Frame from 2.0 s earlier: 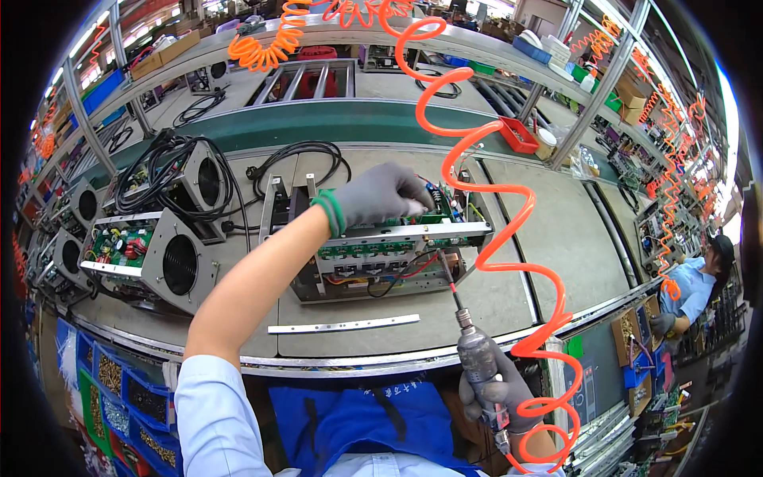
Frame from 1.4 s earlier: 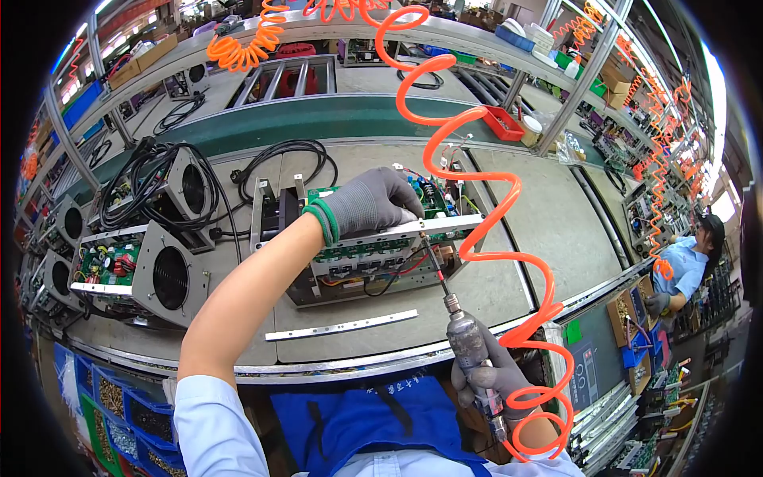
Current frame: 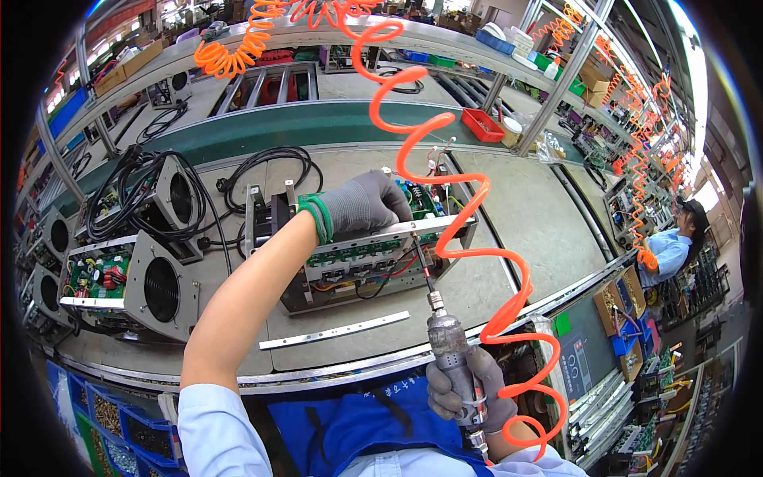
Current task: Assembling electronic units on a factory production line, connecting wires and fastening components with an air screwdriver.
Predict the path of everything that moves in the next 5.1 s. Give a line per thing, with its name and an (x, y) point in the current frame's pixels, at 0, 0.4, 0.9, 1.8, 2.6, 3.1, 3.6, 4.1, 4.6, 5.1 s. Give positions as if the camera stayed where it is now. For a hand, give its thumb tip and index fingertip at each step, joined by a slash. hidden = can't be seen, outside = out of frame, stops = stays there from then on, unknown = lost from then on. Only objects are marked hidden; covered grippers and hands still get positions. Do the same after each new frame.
silver air screwdriver: (451, 351) (425, 377) (374, 364) (374, 373) (337, 388) (339, 379) (394, 423) (525, 313) (529, 284) (526, 277)
open metal electronic unit with green circuit board: (358, 247) (358, 247) (358, 247) (358, 247) (358, 247) (358, 247) (358, 247) (358, 247) (358, 247) (363, 229)
orange coiled air hose: (463, 212) (471, 230) (422, 228) (430, 270) (384, 315) (380, 301) (466, 298) (478, 199) (412, 147) (390, 131)
left hand: (392, 226)/(404, 220) (338, 160)/(351, 151) (286, 223)/(303, 209) (296, 234)/(307, 226) (305, 230)/(302, 222) (312, 225)/(297, 228) (308, 225)/(291, 241) (268, 220)/(265, 236) (274, 234)/(270, 238) (295, 264)/(242, 245)
right hand: (481, 344)/(435, 353) (442, 407)/(409, 353) (377, 400)/(359, 341) (407, 356)/(355, 375) (386, 343)/(337, 351) (380, 357)/(338, 369) (405, 399)/(376, 422) (532, 291)/(522, 296) (527, 271)/(542, 259) (448, 159)/(425, 178)

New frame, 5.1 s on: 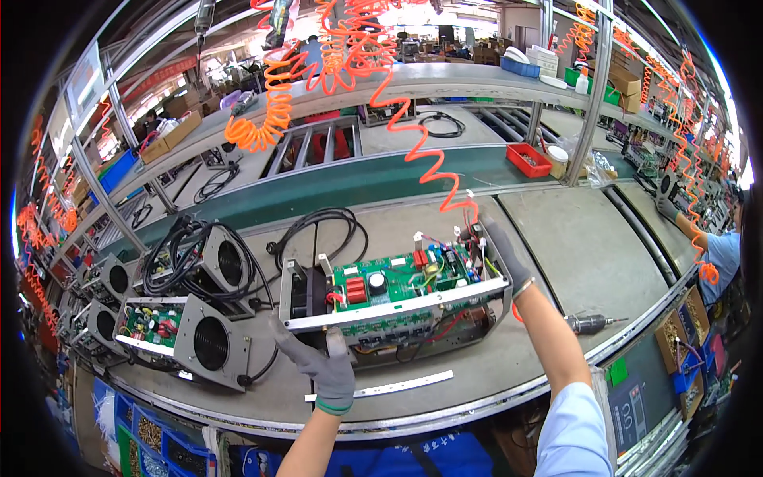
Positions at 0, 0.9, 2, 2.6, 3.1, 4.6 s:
open metal electronic unit with green circuit board: (391, 298) (374, 271) (405, 287) (405, 279) stops
left hand: (326, 332)/(278, 314) (437, 184)/(412, 186) (341, 377)/(327, 367) (412, 404)/(382, 376) (412, 417)/(397, 403) (361, 332)/(358, 326)
right hand: (483, 211)/(463, 233) (293, 412)/(331, 355) (491, 275)/(490, 267) (468, 367)/(482, 338) (405, 357)/(391, 380) (429, 323)/(424, 308)

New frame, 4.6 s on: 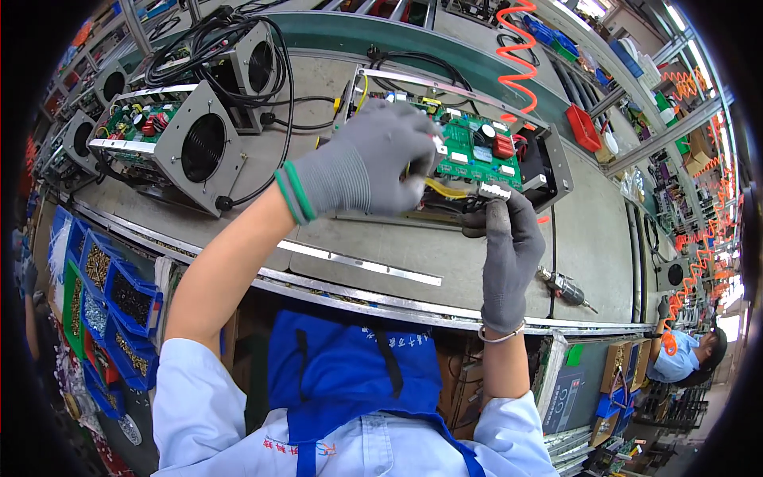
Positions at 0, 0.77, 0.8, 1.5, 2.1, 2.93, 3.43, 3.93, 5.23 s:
left hand: (411, 181)/(410, 173) (406, 192)/(400, 173) (402, 193)/(395, 176) (397, 201)/(379, 190) (397, 199)/(386, 191) (392, 200)/(385, 198) (438, 306)/(430, 269) (442, 179)/(446, 173) (446, 180)/(440, 166)
right hand: (494, 203)/(490, 186) (481, 156)/(485, 165) (484, 160)/(486, 170) (426, 150)/(454, 150) (415, 151)/(444, 158) (425, 147)/(455, 160) (425, 144)/(449, 151) (417, 142)/(446, 152) (436, 161)/(446, 167)

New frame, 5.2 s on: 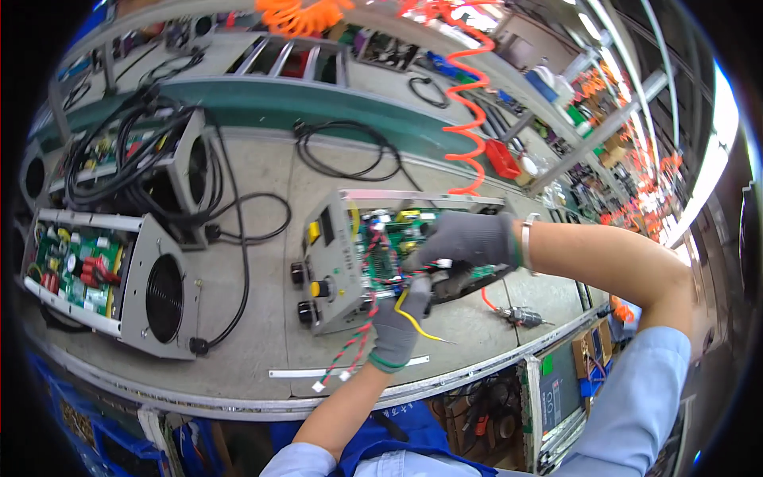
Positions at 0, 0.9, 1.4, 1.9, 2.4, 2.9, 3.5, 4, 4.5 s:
left hand: (425, 282)/(415, 268) (382, 274)/(381, 212) (383, 172)/(370, 164) (375, 174)/(355, 182) (297, 287)/(293, 276) (302, 278)/(296, 269) (302, 281)/(293, 264) (316, 291)/(302, 277) (326, 281)/(316, 272)
right hand: (417, 270)/(423, 269) (405, 277)/(420, 264) (416, 268)/(429, 262) (331, 321)/(330, 311) (327, 317)/(326, 309) (317, 322)/(319, 299) (325, 304)/(310, 314) (344, 323)/(344, 320) (352, 315)/(346, 308)

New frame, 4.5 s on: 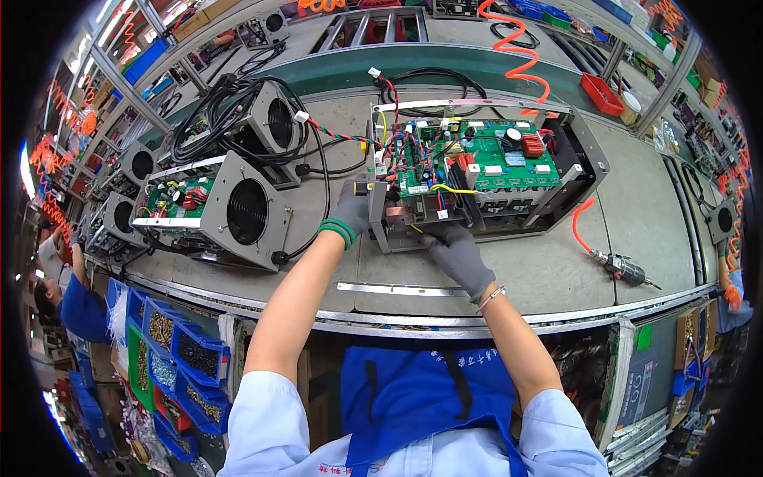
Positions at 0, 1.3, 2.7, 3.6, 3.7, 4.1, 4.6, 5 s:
silver air screwdriver: (624, 270) (633, 269) (554, 360) (464, 360) (465, 360) (473, 355) (490, 349) (497, 346)
orange coiled air hose: (525, 66) (525, 66) (708, 205) (578, 212) (599, 211) (582, 205) (593, 220) (605, 232)
small brass screw: hidden hidden hidden hidden hidden (408, 285) (436, 251) (449, 247)
left hand: (398, 201)/(391, 195) (311, 292)/(311, 277) (194, 403)/(190, 400) (393, 266)/(410, 278) (393, 266)/(407, 279) (403, 276)/(412, 284) (407, 239)/(412, 238) (424, 229)/(423, 228)
right hand: (426, 237)/(423, 232) (600, 253)/(607, 246) (574, 373)/(541, 351) (468, 394)/(448, 351) (469, 395)/(447, 352) (503, 368)/(453, 355) (519, 367)/(470, 342) (528, 365)/(476, 337)

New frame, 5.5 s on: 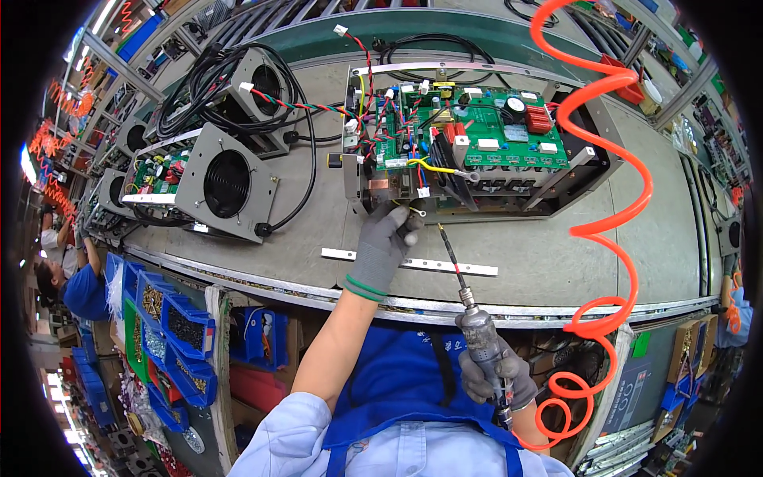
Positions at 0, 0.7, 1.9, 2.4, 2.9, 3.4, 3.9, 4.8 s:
silver air screwdriver: (482, 341) (444, 321) (401, 317) (394, 313) (398, 311) (546, 341) (648, 266) (640, 267)
orange coiled air hose: (608, 221) (532, 214) (446, 213) (428, 211) (431, 209) (640, 232) (609, 105) (568, 96)
left hand: (401, 206)/(404, 199) (404, 211)/(391, 202) (385, 218)/(377, 206) (386, 218)/(380, 211) (393, 217)/(383, 205) (406, 222)/(389, 209) (413, 230)/(404, 200) (378, 213)/(346, 189)
right hand: (512, 366)/(463, 329) (447, 337)/(430, 305) (388, 327)/(389, 329) (381, 324)/(394, 293) (383, 324)/(399, 289) (538, 345)/(544, 315) (641, 251)/(646, 251) (595, 191)/(603, 157)

